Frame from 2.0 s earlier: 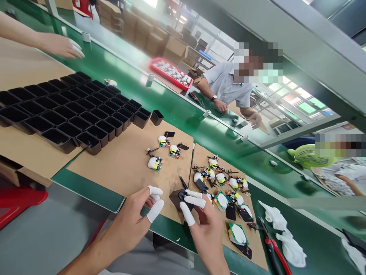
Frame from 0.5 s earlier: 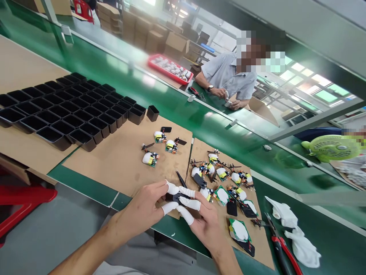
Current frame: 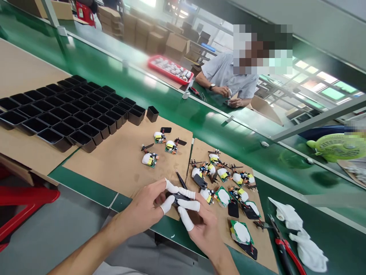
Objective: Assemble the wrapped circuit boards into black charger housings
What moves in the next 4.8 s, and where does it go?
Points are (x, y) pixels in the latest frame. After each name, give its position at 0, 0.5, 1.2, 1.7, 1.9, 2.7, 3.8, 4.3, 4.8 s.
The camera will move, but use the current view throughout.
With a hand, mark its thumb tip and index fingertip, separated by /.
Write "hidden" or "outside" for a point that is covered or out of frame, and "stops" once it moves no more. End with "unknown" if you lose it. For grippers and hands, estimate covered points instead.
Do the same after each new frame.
black charger with end cap: (177, 199) (174, 201) (167, 198) (166, 199) (174, 200) (166, 200) (157, 208) (165, 200) (166, 200)
left hand: (172, 198)/(173, 201) (173, 199)/(174, 202) (152, 195)/(156, 190) (149, 187)/(156, 187) (149, 187)/(155, 186) (159, 213)/(163, 190) (154, 209)/(157, 206) (156, 205)/(163, 199) (153, 206)/(162, 211)
right hand: (181, 206)/(175, 202) (183, 215)/(173, 204) (174, 213)/(165, 203) (170, 215)/(165, 202) (184, 205)/(184, 194) (173, 205)/(179, 202) (159, 206)/(168, 201) (172, 206)/(167, 206) (175, 212)/(168, 215)

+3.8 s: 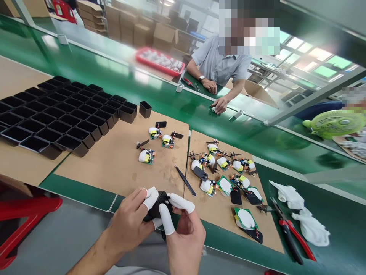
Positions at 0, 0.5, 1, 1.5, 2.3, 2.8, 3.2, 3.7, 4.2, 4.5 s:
black charger with end cap: (158, 205) (166, 196) (167, 197) (168, 195) (169, 198) (169, 194) (169, 193) stops
left hand: (155, 207)/(158, 204) (158, 202)/(164, 196) (155, 204)/(164, 208) (166, 190)/(174, 187) (169, 193)/(174, 195) (144, 175)/(148, 172) (147, 177)/(152, 175) (150, 180)/(155, 177) (151, 182)/(155, 177) (153, 183)/(157, 178)
right hand: (160, 204)/(169, 197) (173, 202)/(168, 203) (178, 208)/(171, 211) (176, 206)/(168, 207) (180, 211)/(167, 208) (178, 209)/(168, 203) (176, 205)/(168, 202) (178, 204)/(169, 199) (175, 203)/(170, 197) (176, 200)/(177, 197)

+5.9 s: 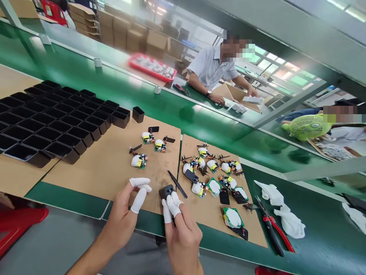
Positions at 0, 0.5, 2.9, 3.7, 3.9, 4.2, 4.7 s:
black charger with end cap: (166, 193) (190, 178) (137, 86) stops
black charger housing: (138, 115) (138, 115) (138, 115) (138, 115) (138, 115) (138, 115) (163, 164)
left hand: (143, 190)/(147, 184) (172, 190)/(179, 176) (104, 139)/(77, 152) unknown
right hand: (171, 211)/(164, 203) (181, 182)/(184, 166) unknown

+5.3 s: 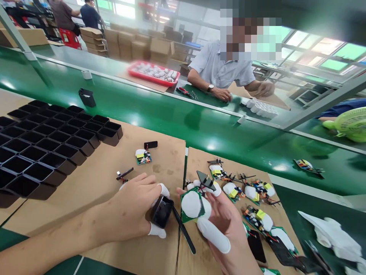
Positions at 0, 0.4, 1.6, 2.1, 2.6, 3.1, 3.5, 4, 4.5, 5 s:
black charger housing: (162, 212) (168, 217) (165, 224) (173, 217) (176, 223) (174, 217) (174, 209) (175, 217) (171, 204) (176, 195)
wrapped circuit board with black plug cap: (195, 204) (184, 229) (176, 227) (172, 221) (174, 228) (172, 220) (171, 215) (171, 224) (170, 208) (182, 189)
left hand: (160, 232)/(157, 209) (169, 230)/(170, 206) (161, 226)/(176, 207) (171, 227)/(172, 204) (188, 246)/(183, 207) (168, 222)/(173, 201) (170, 218)/(170, 194) (176, 225)/(173, 202) (171, 216)/(167, 192) (166, 210)/(160, 186)
right hand: (196, 220)/(198, 186) (188, 258)/(190, 201) (165, 248)/(176, 201) (158, 236)/(173, 196) (175, 215)/(176, 192) (156, 235)/(175, 191) (164, 229)/(183, 193) (181, 205)/(181, 194) (164, 231)/(170, 213) (196, 205)/(193, 195)

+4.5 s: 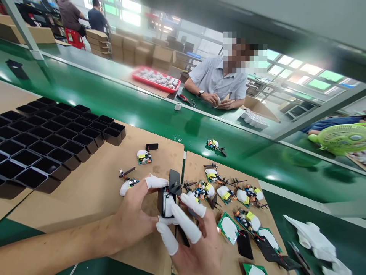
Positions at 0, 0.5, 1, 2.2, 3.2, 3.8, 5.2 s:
black charger housing: (167, 204) (181, 199) (168, 203) (161, 175) (168, 199) (166, 196) (164, 195)
wrapped circuit board with black plug cap: (169, 204) (181, 187) (170, 186) (156, 160) (165, 181) (162, 178) (160, 179)
black tweezers: (183, 235) (183, 235) hidden (180, 217) (198, 218) (196, 220) (185, 215)
left hand: (170, 211)/(167, 189) (166, 206)/(161, 183) (169, 211)/(165, 183) (168, 187)/(158, 159) (173, 212)/(164, 183) (170, 207)/(164, 182) (163, 198)/(162, 182)
right hand: (162, 226)/(169, 208) (193, 202)/(190, 193) (166, 221)/(177, 195) (189, 224)/(179, 219) (195, 210)/(187, 220) (190, 210)/(183, 215) (180, 208)/(179, 223)

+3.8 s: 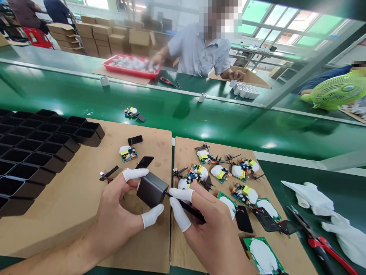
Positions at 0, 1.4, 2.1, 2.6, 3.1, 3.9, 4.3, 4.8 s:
black charger housing: (152, 189) (149, 188) (147, 177) (152, 188) (154, 192) (151, 190) (141, 167) (141, 168)
wrapped circuit board with black plug cap: (145, 171) (143, 172) (143, 159) (150, 169) (150, 171) (145, 171) (137, 148) (136, 147)
black tweezers: (188, 207) (177, 205) (190, 197) (191, 209) (190, 212) (181, 209) (181, 199) (166, 210)
left hand: (158, 199)/(148, 174) (150, 192)/(145, 175) (151, 185)/(144, 161) (155, 195)/(150, 169) (158, 202)/(153, 174) (151, 197)/(149, 175) (144, 174)/(137, 151) (140, 176)/(138, 150)
right hand: (180, 198)/(173, 205) (170, 198)/(169, 214) (187, 192)/(171, 182) (181, 198)/(169, 192) (176, 200)/(171, 211) (169, 198)/(164, 212) (177, 196)/(167, 192) (164, 201)/(164, 200)

